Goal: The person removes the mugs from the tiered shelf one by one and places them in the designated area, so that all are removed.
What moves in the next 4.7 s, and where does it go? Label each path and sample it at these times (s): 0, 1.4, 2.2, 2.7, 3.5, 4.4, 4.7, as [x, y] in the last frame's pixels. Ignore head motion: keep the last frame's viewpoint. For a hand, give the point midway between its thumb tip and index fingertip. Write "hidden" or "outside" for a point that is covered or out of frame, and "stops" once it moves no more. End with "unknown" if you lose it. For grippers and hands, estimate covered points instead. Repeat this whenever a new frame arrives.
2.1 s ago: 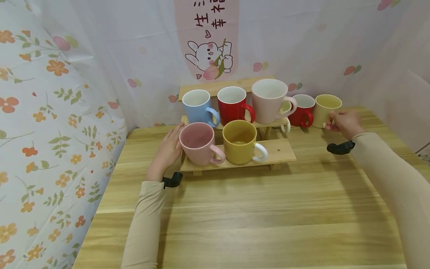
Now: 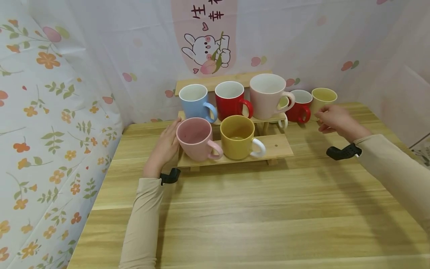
large pale pink mug: [267, 96] [267, 96] [267, 96] [279, 98] [319, 97] [355, 102] [353, 107]
right hand: [318, 114] [290, 94] [288, 97] [301, 98] [344, 103] [378, 108] [375, 114]

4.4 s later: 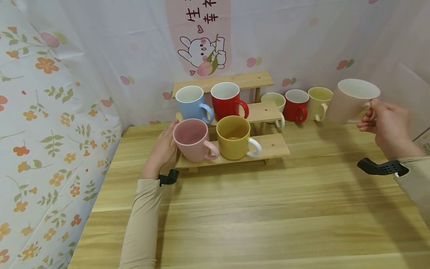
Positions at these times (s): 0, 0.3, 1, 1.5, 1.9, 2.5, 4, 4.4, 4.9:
large pale pink mug: [351, 101] [350, 106] [349, 116] [348, 116] [346, 110] [345, 106] [344, 99] stops
right hand: [373, 107] [370, 112] [365, 121] [361, 121] [357, 116] [358, 112] [355, 105] [360, 101] [347, 103]

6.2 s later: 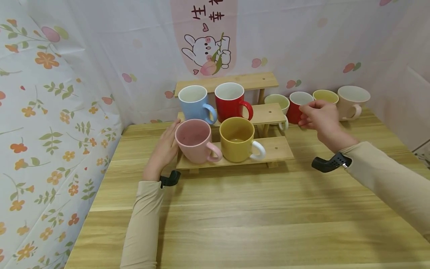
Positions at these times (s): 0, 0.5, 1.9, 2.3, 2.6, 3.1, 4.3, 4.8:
large red mug with white interior: [230, 100] [230, 100] [232, 100] [241, 101] [251, 102] [277, 99] [306, 121] [301, 126]
right hand: [304, 107] [283, 109] [251, 110] [260, 112] [270, 113] [295, 112] [320, 134] [313, 138]

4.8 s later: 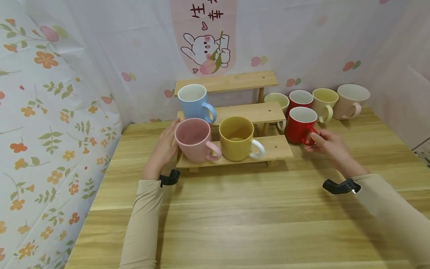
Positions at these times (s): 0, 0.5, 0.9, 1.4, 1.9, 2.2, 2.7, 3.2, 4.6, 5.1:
large red mug with white interior: [300, 125] [294, 124] [293, 122] [292, 120] [292, 125] stops
right hand: [313, 137] [303, 136] [300, 134] [299, 133] [307, 127] [308, 120] [291, 111] [268, 107] [216, 106] [210, 110]

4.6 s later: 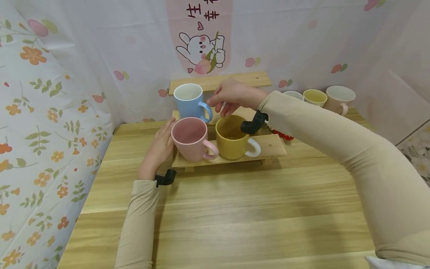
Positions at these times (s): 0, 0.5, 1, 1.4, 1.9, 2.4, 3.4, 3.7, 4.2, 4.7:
light blue mug: [189, 101] [190, 101] [191, 100] [200, 97] [219, 93] [247, 86] [307, 91] [320, 99] [325, 113] [316, 124]
right hand: [213, 106] [206, 110] [207, 108] [216, 102] [236, 97] [265, 92] [324, 97] [336, 106] [339, 122] [328, 132]

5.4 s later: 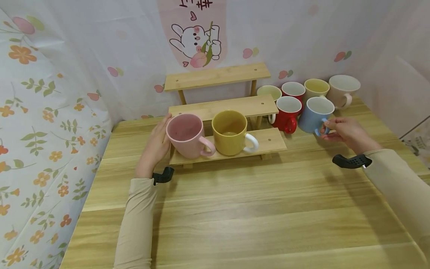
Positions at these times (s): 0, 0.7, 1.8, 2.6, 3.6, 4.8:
mustard mug with white handle: [229, 132] [229, 132] [229, 132] [229, 132] [229, 132] [240, 136]
right hand: [325, 125] [321, 119] [323, 122] [300, 128] [259, 135] [262, 147]

